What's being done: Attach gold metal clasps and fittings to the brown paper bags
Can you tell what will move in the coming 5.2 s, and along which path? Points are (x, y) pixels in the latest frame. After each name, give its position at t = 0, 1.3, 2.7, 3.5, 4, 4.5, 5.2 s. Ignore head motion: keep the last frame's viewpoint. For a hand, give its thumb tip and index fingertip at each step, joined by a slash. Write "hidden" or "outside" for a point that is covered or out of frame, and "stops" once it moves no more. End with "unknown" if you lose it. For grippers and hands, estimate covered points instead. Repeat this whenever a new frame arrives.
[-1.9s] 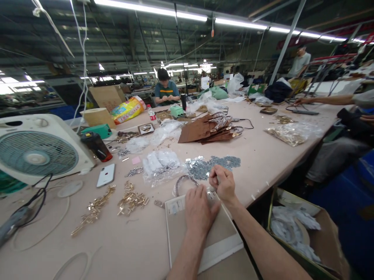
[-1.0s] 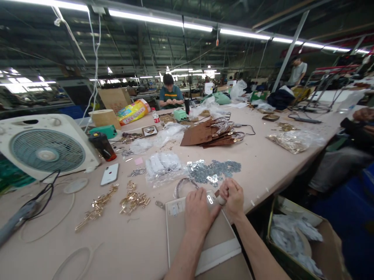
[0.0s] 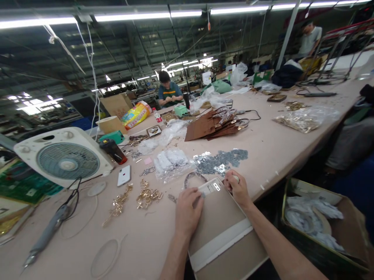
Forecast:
beige bag panel with handle: (222, 230) (211, 231) (206, 237) (209, 237) (211, 234) stops
small pale-headed mallet: (231, 183) (198, 197) (196, 192) (194, 197) (192, 198) (191, 201) (190, 204)
left hand: (200, 198)/(203, 195) (197, 201)/(199, 198) (199, 203)/(193, 192) (204, 203)/(195, 194) stops
right hand: (227, 174)/(228, 181) (210, 181)/(207, 191) (196, 167)/(197, 175) (190, 174)/(194, 184) (186, 177)/(193, 187) unknown

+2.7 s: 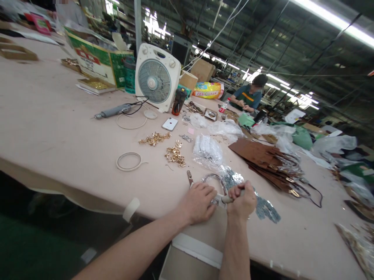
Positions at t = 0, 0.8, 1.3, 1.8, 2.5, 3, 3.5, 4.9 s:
small pale-headed mallet: (226, 199) (221, 201) (221, 200) (220, 201) (219, 203) (217, 201) (224, 200) hidden
left hand: (216, 208)/(220, 195) (221, 212)/(218, 197) (222, 215)/(217, 198) (222, 214)/(218, 197) (219, 214)/(218, 196) (216, 208)/(218, 198) (220, 216)/(217, 195) (216, 211)/(216, 197)
right hand: (248, 183)/(241, 190) (237, 183)/(230, 192) (233, 181)/(229, 193) unknown

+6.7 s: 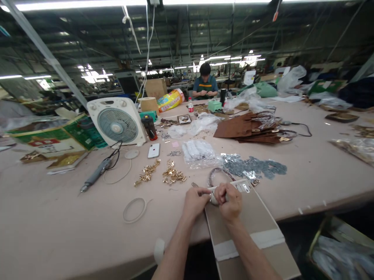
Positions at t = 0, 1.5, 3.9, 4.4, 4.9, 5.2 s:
beige bag panel with handle: (243, 232) (231, 234) (238, 215) (210, 205) (235, 234) (235, 234)
small pale-headed mallet: (215, 198) (210, 190) hidden hidden hidden (296, 187)
left hand: (209, 196)/(211, 192) (217, 206)/(210, 194) (208, 200)/(206, 189) (202, 200)/(197, 187) (138, 213)/(133, 203) (142, 212)/(143, 204)
right hand: (227, 185)/(222, 196) (203, 166)/(205, 175) unknown

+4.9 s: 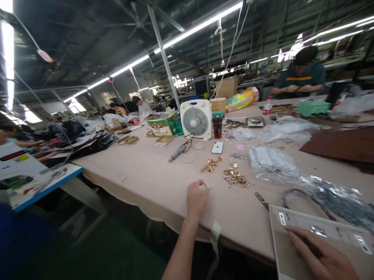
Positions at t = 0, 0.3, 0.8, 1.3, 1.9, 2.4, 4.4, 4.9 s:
cream tape strip: (215, 236) (215, 236) (215, 236) (215, 232) (212, 241) (214, 247) outside outside
left hand: (206, 191)/(203, 182) (208, 193)/(208, 187) (199, 194)/(199, 186) (216, 229)/(214, 220) (202, 225)/(205, 230) (214, 237)/(213, 219) (198, 253)/(198, 248) (191, 248)/(190, 252)

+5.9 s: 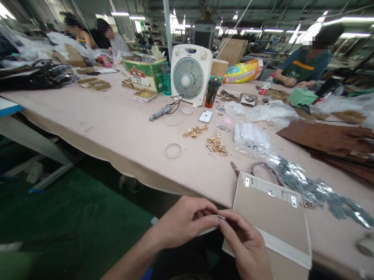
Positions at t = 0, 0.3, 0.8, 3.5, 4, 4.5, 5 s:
cream tape strip: (213, 225) (221, 223) (223, 225) hidden hidden (215, 214) (215, 219)
left hand: (221, 221)/(221, 218) (223, 219)/(222, 228) (219, 221)/(217, 233) unknown
right hand: (220, 223)/(217, 217) (228, 227)/(227, 213) (230, 227)/(225, 217) (296, 200)/(294, 190) (295, 191)/(292, 191) (304, 194)/(307, 186) (218, 222)/(211, 212)

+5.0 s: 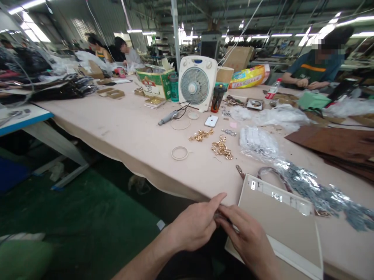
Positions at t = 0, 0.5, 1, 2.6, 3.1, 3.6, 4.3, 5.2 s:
cream tape strip: (218, 217) (218, 223) (219, 226) hidden hidden (209, 204) (209, 217) (212, 222)
left hand: (215, 223)/(225, 194) (219, 218)/(224, 223) (218, 220)/(220, 229) unknown
right hand: (221, 220)/(214, 210) (225, 221)/(222, 225) (226, 221)/(225, 228) (281, 191)/(278, 193) (280, 187)/(277, 185) (286, 189)/(283, 183) (215, 217)/(208, 210) (219, 217)/(217, 222)

